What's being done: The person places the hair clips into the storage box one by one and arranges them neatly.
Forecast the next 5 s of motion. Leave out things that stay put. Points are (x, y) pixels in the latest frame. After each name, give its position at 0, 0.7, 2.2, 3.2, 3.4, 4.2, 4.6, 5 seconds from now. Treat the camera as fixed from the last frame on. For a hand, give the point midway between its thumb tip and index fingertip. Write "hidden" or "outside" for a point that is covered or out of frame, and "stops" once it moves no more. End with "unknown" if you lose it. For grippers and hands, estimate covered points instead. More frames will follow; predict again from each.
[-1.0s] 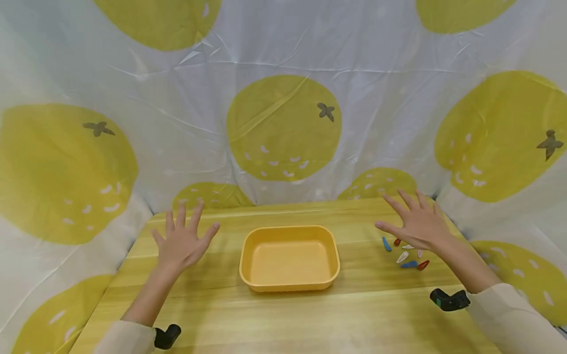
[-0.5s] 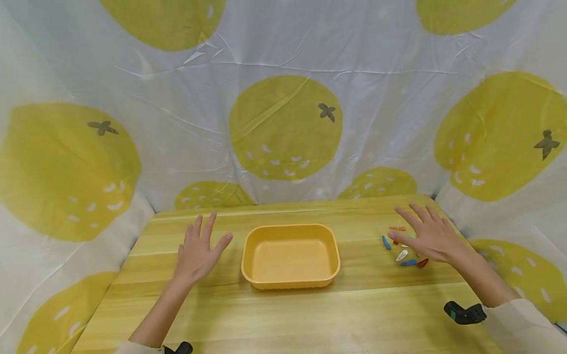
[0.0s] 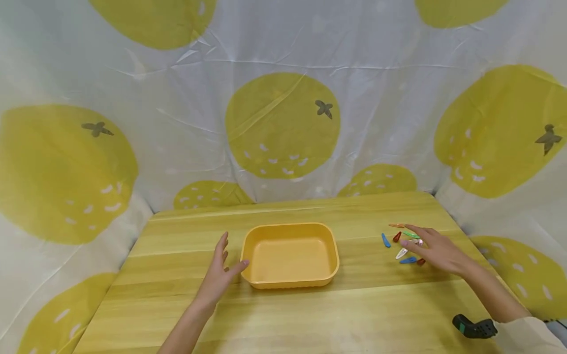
red hair clip: (421, 262) (421, 262) (417, 248) (366, 224) (357, 224) (319, 225) (302, 232) (288, 247)
left hand: (229, 245) (240, 262) (239, 267) stops
right hand: (400, 234) (415, 251) (411, 249) (361, 223) (352, 222) (312, 222) (295, 229) (280, 243)

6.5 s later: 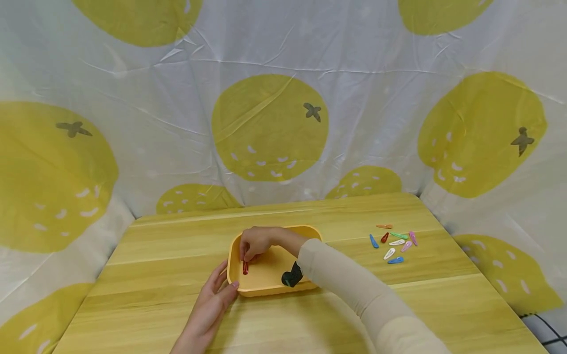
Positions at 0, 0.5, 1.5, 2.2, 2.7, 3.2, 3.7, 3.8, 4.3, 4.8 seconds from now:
right hand: (239, 262) (237, 263) (240, 259) (254, 244) (271, 237) (292, 229) (317, 226) (322, 226) (348, 232) (371, 244)

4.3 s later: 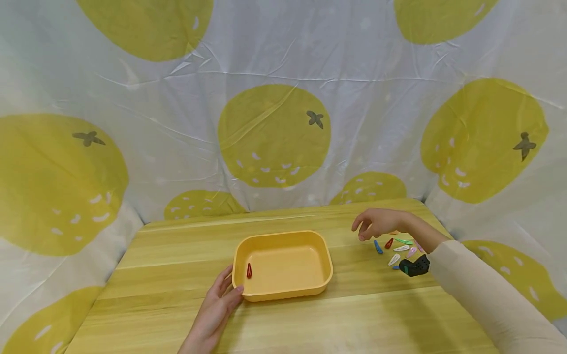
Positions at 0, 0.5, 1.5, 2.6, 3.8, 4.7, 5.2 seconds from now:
blue hair clip: (396, 267) (396, 267) (396, 267) (398, 256) (346, 237) (303, 240) (280, 249)
right hand: (351, 235) (374, 248) (392, 271) (384, 254) (341, 231) (297, 235) (273, 244)

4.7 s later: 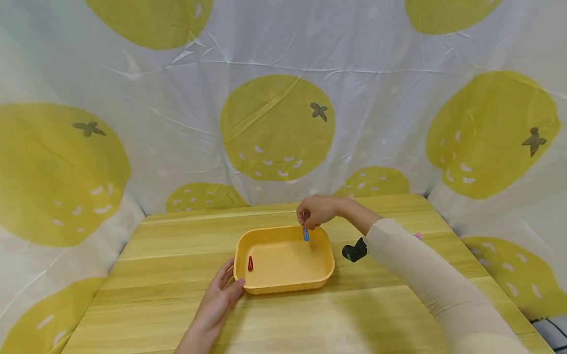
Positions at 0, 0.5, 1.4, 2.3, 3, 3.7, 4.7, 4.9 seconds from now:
blue hair clip: (306, 234) (282, 242) (262, 260) (257, 265) stops
right hand: (299, 228) (275, 237) (253, 254) (250, 259) (250, 259) (253, 256) (273, 237) (281, 234)

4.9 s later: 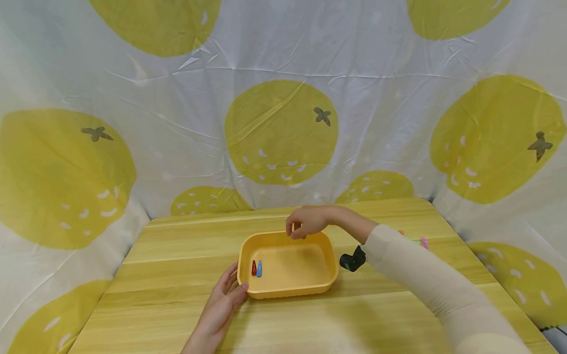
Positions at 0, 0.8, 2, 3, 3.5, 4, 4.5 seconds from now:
white hair clip: (396, 258) (396, 258) (396, 258) (392, 258) (392, 259) (394, 257) (383, 242)
right hand: (285, 238) (312, 235) (376, 244) (389, 260) (389, 261) (388, 258) (370, 242)

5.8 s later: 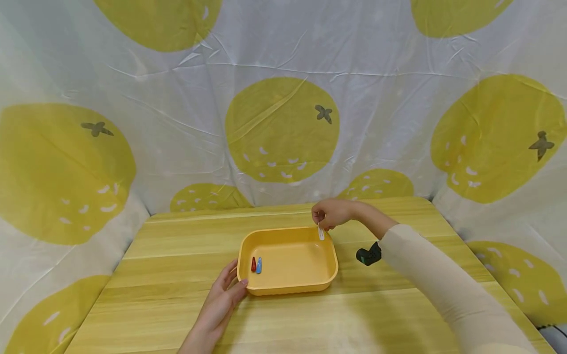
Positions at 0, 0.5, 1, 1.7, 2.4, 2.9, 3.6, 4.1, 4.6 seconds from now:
white hair clip: (321, 233) (299, 239) (282, 250) (267, 263) stops
right hand: (315, 226) (293, 234) (275, 243) (260, 257) (259, 260) (260, 258) (271, 250) (283, 241) (300, 234)

